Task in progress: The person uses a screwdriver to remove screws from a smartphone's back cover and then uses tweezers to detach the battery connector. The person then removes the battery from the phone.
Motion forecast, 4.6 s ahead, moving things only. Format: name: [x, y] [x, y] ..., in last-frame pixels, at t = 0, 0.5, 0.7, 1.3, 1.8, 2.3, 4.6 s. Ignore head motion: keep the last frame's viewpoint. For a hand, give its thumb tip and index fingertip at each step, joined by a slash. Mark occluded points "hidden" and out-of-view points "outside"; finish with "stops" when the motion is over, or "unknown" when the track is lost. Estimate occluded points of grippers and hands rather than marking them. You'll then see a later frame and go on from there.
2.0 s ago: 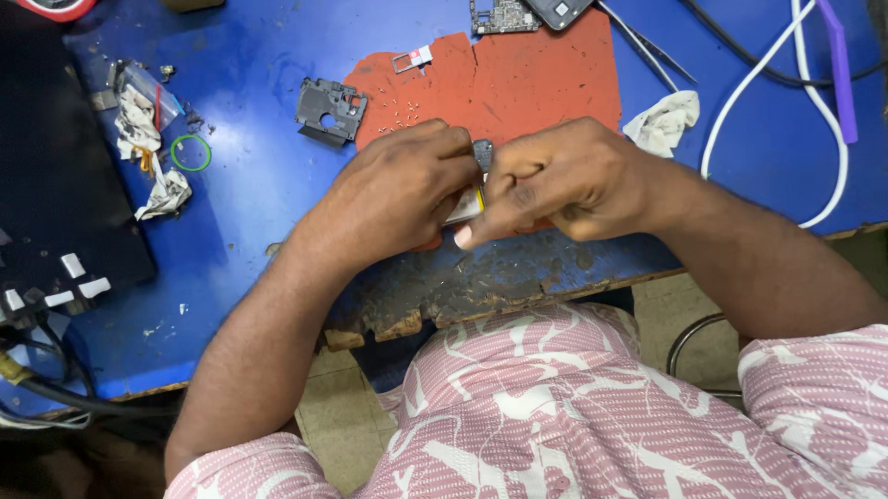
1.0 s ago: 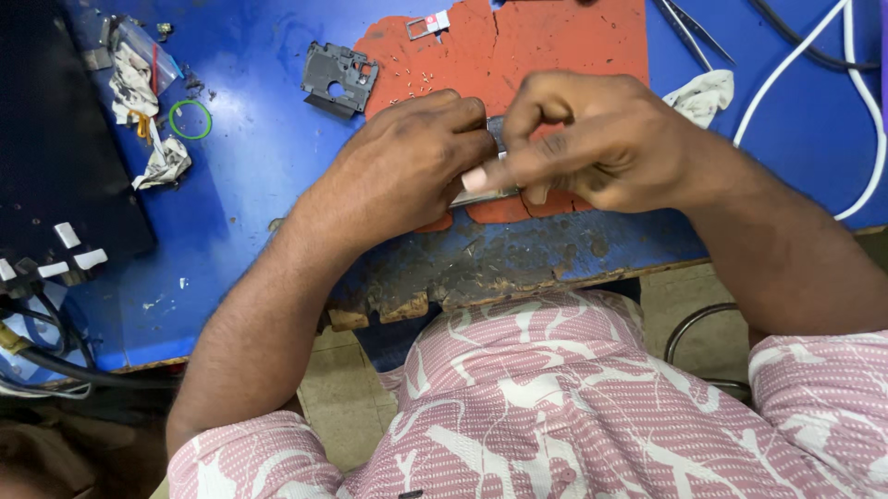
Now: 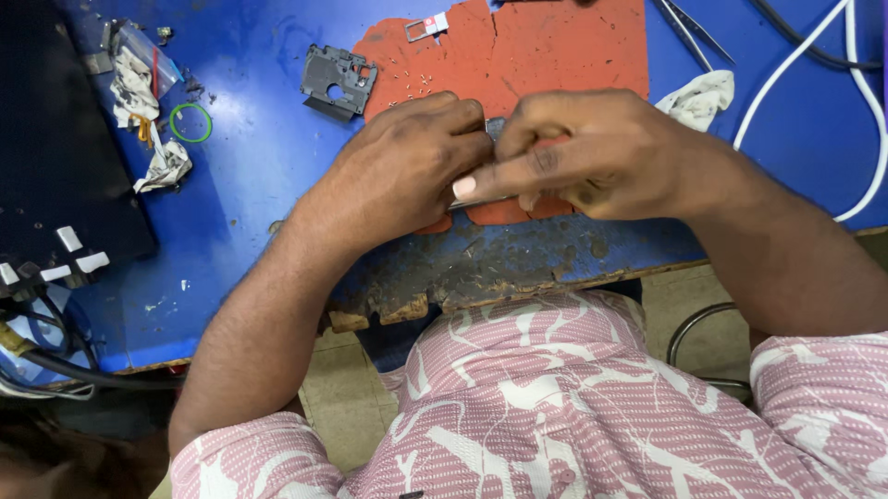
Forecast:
opened smartphone: [475, 198] [431, 170] [383, 170] [408, 162] [407, 160] [371, 175] [462, 147]
yellow screwdriver: hidden [562, 149] [596, 121] [612, 77] [612, 60] [618, 49] [551, 55]
black speaker cover: [494, 129] hidden hidden hidden hidden hidden [511, 134]
silver phone battery with yellow edges: [480, 185] [480, 177] [464, 171] [414, 153] [412, 154] hidden [467, 147]
left hand: [445, 202]/[477, 163] [500, 198]/[510, 161] [504, 203]/[507, 185] [510, 195]/[511, 178] [514, 194]/[509, 179] [514, 179]/[511, 157] [513, 171]/[499, 95]
right hand: [530, 203]/[472, 193] [552, 139]/[517, 121] [593, 117]/[562, 82] [580, 83]/[595, 29] [599, 62]/[610, 15] [595, 61]/[608, 23] [749, 26]/[765, 11]

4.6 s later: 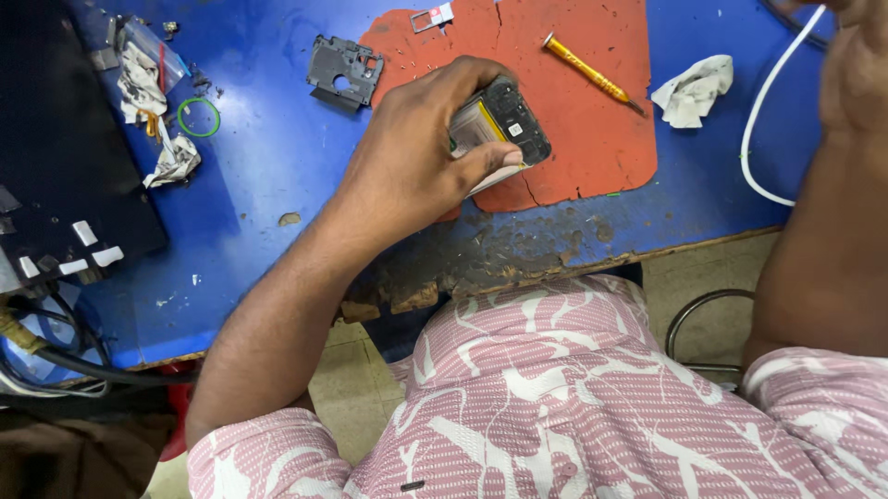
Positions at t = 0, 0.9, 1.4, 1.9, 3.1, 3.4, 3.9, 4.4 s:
metal tweezers: hidden [669, 60] [661, 50] [654, 52] [660, 90] [650, 112] [634, 139] [639, 104]
right hand: [745, 13]/outside [580, 94]/[622, 64] [586, 82]/[630, 52] [588, 84]/[623, 48] [578, 106]/[620, 73] [559, 106]/[608, 86] [543, 120]/[582, 113] [540, 110]/[580, 99]

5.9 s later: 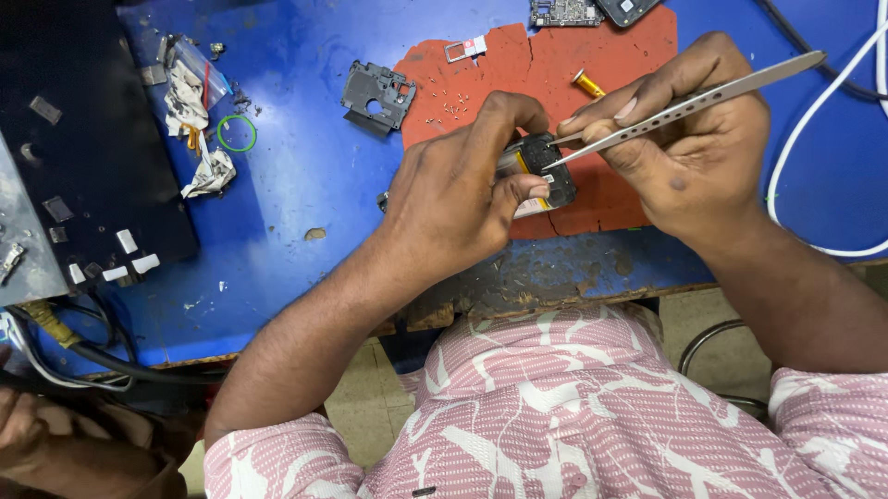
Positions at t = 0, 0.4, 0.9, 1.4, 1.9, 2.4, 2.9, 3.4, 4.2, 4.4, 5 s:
opened smartphone: [511, 173] [512, 175] [513, 175] [499, 182] [505, 176] [500, 161] [493, 172] [513, 162] [537, 216] [524, 206] [474, 92]
metal tweezers: [687, 108] [682, 100] [669, 82] [713, 51] [613, 152] [692, 103] [627, 103] [664, 168] [639, 250] [651, 250] [631, 72]
black speaker cover: [551, 171] [551, 175] [551, 177] [538, 157] [540, 155] [595, 118] [563, 107] stops
silver phone battery with yellow edges: [513, 169] [514, 170] [514, 171] [506, 186] [512, 175] [507, 161] [501, 168] [503, 163] hidden hidden [498, 104]
left hand: [554, 184]/[531, 124] [555, 186]/[531, 127] [544, 182]/[535, 132] [499, 151]/[513, 113] [489, 150]/[531, 107] [473, 145]/[512, 85] [488, 141]/[493, 88] [529, 181]/[526, 101] [496, 198]/[570, 161] [538, 204]/[572, 152] [379, 31]/[382, 7]
right hand: [603, 132]/[649, 105] [605, 128]/[648, 101] [608, 122]/[640, 91] [643, 65]/[676, 50] [585, 163]/[557, 127] [618, 108]/[625, 93] [585, 83]/[584, 60] [569, 164]/[577, 134] [549, 234]/[551, 199] [564, 216]/[569, 182] [564, 130]/[565, 84]

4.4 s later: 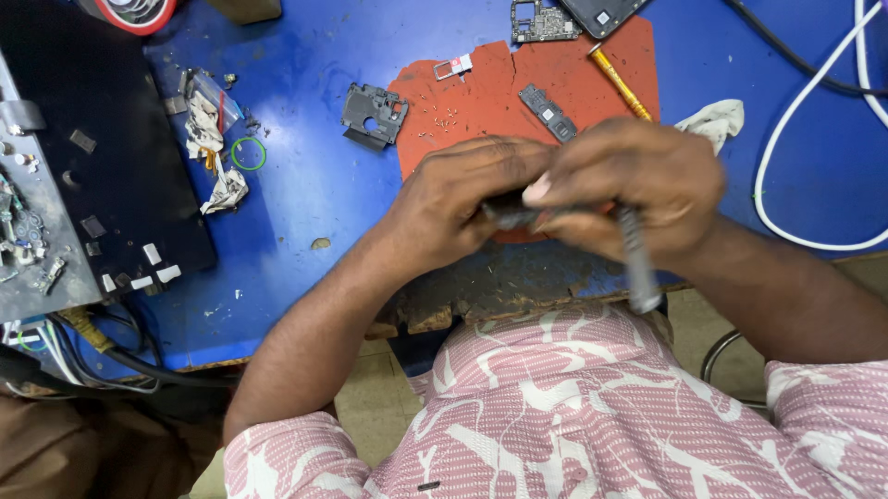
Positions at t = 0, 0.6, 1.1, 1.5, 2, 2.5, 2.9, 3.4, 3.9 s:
opened smartphone: [513, 211] [463, 105] [452, 116] [471, 123] [480, 141] [485, 142] [490, 143] [476, 139] [446, 125]
metal tweezers: [634, 249] [612, 79] [610, 97] [532, 122] [538, 147] [534, 146] [533, 149] [615, 46] [607, 26]
silver phone battery with yellow edges: hidden [487, 116] [468, 150] [478, 159] [486, 175] [490, 177] [491, 183] [483, 176] [461, 158]
left hand: [530, 209]/[557, 158] [371, 55]/[374, 32] [359, 76]/[477, 59] [401, 88]/[491, 70] [421, 105]/[509, 96] [437, 116]/[509, 97] [446, 129]/[506, 105] [395, 94]/[514, 85] [362, 86]/[483, 82]
right hand: [551, 219]/[554, 186] [552, 137]/[552, 94] [556, 125]/[563, 92] [505, 116]/[506, 93] [510, 126]/[523, 109] [519, 131]/[532, 116] [522, 129]/[538, 116] [556, 71]/[576, 62] [626, 44]/[656, 15]

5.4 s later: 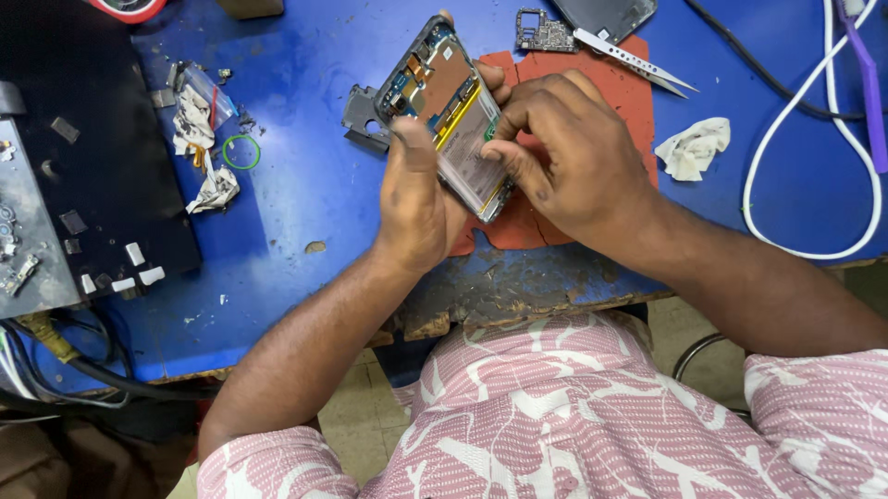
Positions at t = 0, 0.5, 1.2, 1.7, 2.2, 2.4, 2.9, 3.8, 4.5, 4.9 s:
opened smartphone: [455, 122] [457, 124] [460, 127] [446, 120] [455, 128] [455, 128] [433, 111] [448, 121] [450, 129] [449, 129]
left hand: [404, 131]/[470, 81] [489, 151]/[479, 86] [486, 162]/[467, 74] [475, 156]/[454, 62] [486, 156]/[442, 59] [481, 159]/[461, 75] [468, 140]/[422, 41] [475, 156]/[443, 49] [461, 179]/[469, 51] [453, 149]/[467, 52]
right hand: [484, 156]/[510, 129] [500, 152]/[515, 131] [511, 147]/[531, 125] [488, 153]/[504, 113] [501, 145]/[524, 133] [516, 126]/[544, 118] [524, 122]/[533, 108] [521, 134]/[537, 116] [521, 136]/[492, 100] [516, 132]/[517, 128]

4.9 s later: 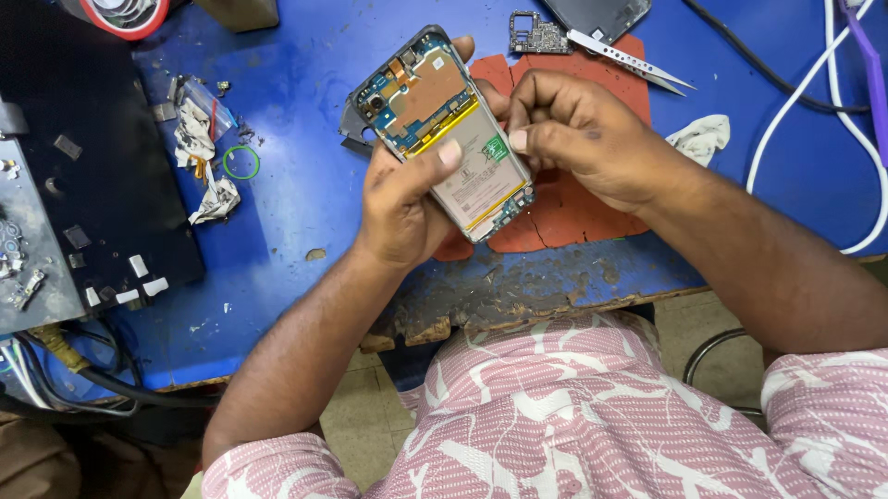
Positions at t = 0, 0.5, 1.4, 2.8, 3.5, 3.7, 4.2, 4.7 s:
opened smartphone: [444, 134] [465, 148] [463, 155] [459, 141] [433, 117] [454, 118] [465, 124] [463, 128]
silver phone battery with yellow edges: [469, 166] [478, 181] [473, 188] [473, 204] [466, 182] [497, 165] [514, 183] [519, 184]
left hand: [448, 154]/[461, 57] [411, 137]/[484, 80] [400, 128]/[486, 89] [398, 116]/[494, 78] [366, 119]/[455, 66] [417, 144]/[467, 70] [427, 156]/[481, 76] [412, 174]/[482, 75]
right hand: [513, 134]/[514, 130] [488, 178]/[523, 155] [497, 188]/[529, 179] [513, 240]/[527, 233] [507, 211]/[517, 142] [479, 197]/[485, 139] [483, 191]/[495, 167] [488, 194]/[500, 168]

